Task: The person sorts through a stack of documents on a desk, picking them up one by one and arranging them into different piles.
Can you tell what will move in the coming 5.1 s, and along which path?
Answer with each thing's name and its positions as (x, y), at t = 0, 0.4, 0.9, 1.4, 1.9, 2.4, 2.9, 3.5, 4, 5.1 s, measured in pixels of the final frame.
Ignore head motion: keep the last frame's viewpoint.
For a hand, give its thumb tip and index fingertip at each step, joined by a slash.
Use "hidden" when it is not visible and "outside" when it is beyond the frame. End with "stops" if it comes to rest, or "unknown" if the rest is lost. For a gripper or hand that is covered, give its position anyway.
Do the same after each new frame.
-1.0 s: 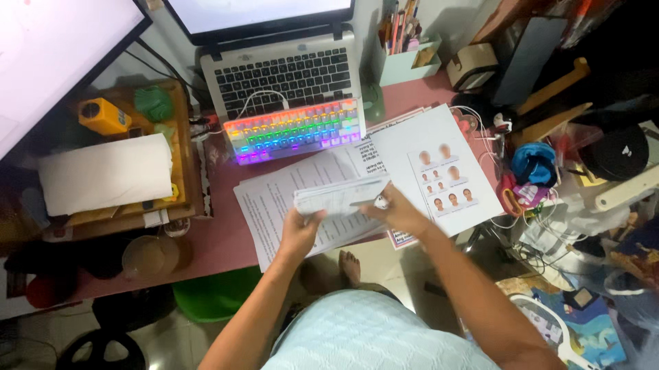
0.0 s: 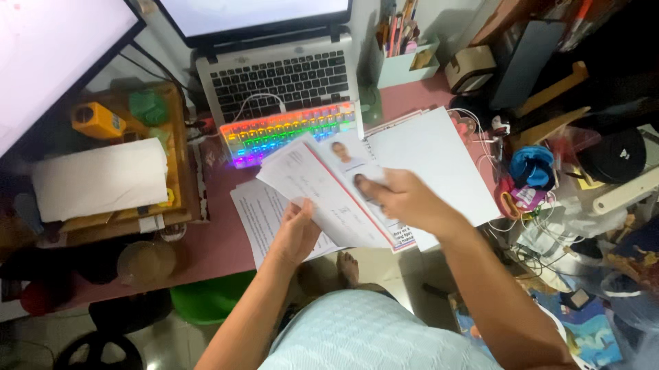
small stack of handwritten notes: (319, 195) (298, 182) (317, 205) (259, 183) (265, 199) (273, 202) (312, 215) (318, 208) (314, 214) (314, 214)
stack of printed text documents: (293, 213) (293, 213) (293, 213) (293, 213) (293, 213) (328, 217) (457, 185) (452, 175) (510, 191) (405, 183)
paper pile with blank white sheet: (432, 173) (432, 173) (432, 173) (432, 173) (432, 173) (432, 173) (432, 173) (445, 185) (527, 215) hidden
left hand: (309, 200)/(316, 185) (293, 197)/(290, 186) (311, 214)/(307, 208) (266, 207)/(263, 194) (266, 217)/(263, 204) (272, 219)/(271, 210) (305, 226)/(296, 221) (307, 224)/(273, 225) (350, 193)/(314, 151) (322, 188)/(326, 173)
right hand: (360, 184)/(361, 195) (337, 199)/(337, 181) (336, 212)/(337, 202) (410, 202)/(416, 200) (357, 188)/(362, 193) (374, 212)/(375, 209) (465, 234)/(466, 233) (447, 218)/(440, 212) (549, 226)/(551, 208) (393, 179)/(380, 167)

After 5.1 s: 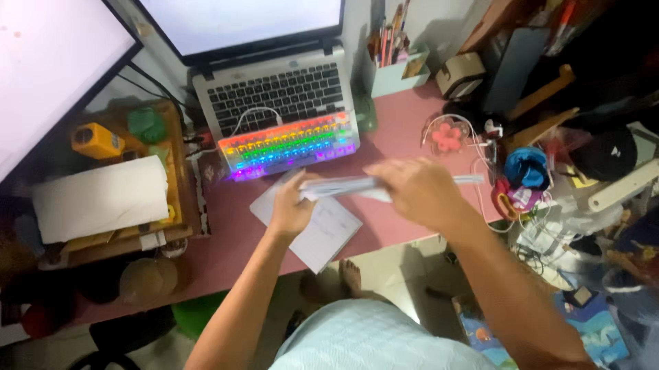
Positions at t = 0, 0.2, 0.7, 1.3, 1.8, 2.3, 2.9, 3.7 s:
small stack of handwritten notes: (309, 223) (309, 223) (309, 223) (302, 214) (294, 217) (302, 216) (304, 220) (301, 230)
stack of printed text documents: (383, 186) (384, 170) (437, 178) (430, 211) (397, 210) (394, 200) (394, 203) (390, 208)
left hand: (317, 194)/(320, 180) (311, 163)/(267, 136) (374, 194)/(369, 173) (336, 263)/(350, 226) (294, 271)/(311, 242) (315, 271)/(324, 238) (302, 267)/(309, 268) (293, 267)/(291, 267)
right hand: (385, 184)/(372, 172) (432, 167)/(431, 163) (456, 187)/(461, 170) (451, 203)/(453, 191) (417, 201)/(421, 191) (416, 191)/(422, 180) (414, 195)/(420, 182) (410, 198)/(414, 189)

